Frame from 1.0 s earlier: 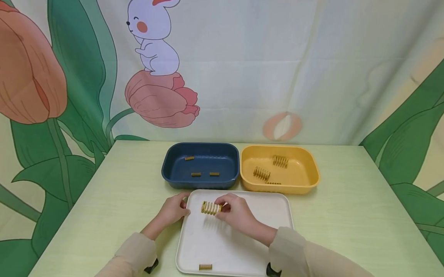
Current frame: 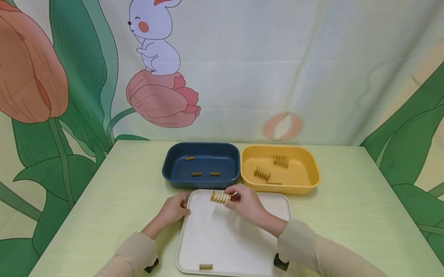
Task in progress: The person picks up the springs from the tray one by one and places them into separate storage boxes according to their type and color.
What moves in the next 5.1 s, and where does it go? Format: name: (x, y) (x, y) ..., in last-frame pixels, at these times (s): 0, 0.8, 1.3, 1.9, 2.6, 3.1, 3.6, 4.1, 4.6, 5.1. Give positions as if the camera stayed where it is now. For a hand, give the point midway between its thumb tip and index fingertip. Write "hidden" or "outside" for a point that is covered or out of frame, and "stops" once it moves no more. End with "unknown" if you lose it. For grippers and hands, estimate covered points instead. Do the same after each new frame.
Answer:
large gold spring: (221, 198) (233, 186) (239, 180) (249, 174) (255, 169) (259, 165) (263, 164) (266, 163) (268, 163) (270, 161)
right hand: (220, 192) (230, 183) (236, 177) (244, 171) (249, 167) (253, 164) (256, 163) (258, 161) stops

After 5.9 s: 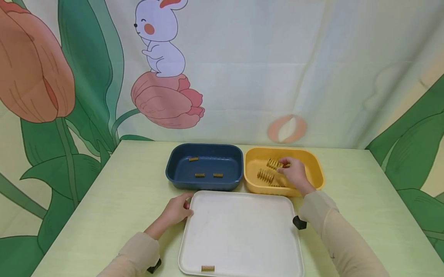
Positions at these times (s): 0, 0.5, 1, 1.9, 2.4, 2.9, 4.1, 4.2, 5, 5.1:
right hand: (267, 163) (268, 164) (270, 165) (268, 167) (270, 168) (272, 166) (275, 165) (274, 166) (271, 170) (270, 171)

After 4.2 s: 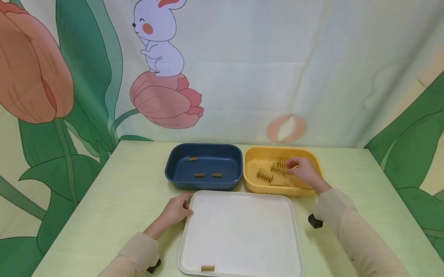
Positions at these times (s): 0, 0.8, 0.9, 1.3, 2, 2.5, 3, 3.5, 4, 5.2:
right hand: (274, 165) (270, 169) (269, 170) (268, 173) (268, 180) (270, 186) (273, 192) (275, 197) (278, 198) (278, 203)

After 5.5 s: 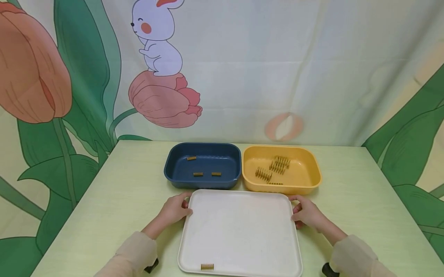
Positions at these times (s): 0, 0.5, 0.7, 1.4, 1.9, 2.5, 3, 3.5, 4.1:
left hand: (191, 195) (194, 195) (197, 201) (201, 213) (202, 220) (204, 229) (204, 235) (204, 241) (204, 246)

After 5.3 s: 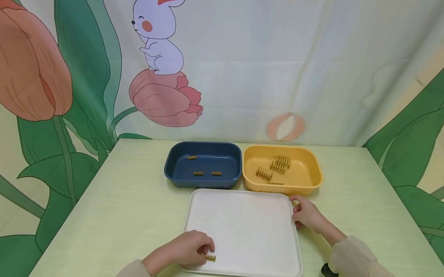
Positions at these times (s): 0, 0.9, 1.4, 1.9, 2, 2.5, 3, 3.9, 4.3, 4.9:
small gold spring: (210, 258) (214, 250) (215, 242) (215, 235) (215, 234) (216, 227) (217, 220) (215, 207) (214, 203) (212, 196)
left hand: (204, 243) (207, 237) (209, 231) (209, 225) (209, 223) (209, 218) (212, 212) (210, 201) (210, 197) (208, 191)

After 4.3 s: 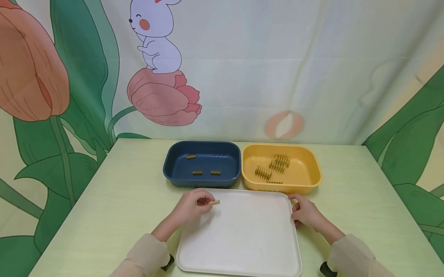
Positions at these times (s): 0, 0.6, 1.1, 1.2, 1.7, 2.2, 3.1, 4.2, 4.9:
small gold spring: (214, 202) (211, 195) (208, 189) (208, 187) (207, 184) (206, 182) (202, 172) (198, 165) (195, 163)
left hand: (209, 197) (207, 190) (204, 185) (204, 184) (203, 180) (202, 178) (199, 170) (196, 164) (193, 162)

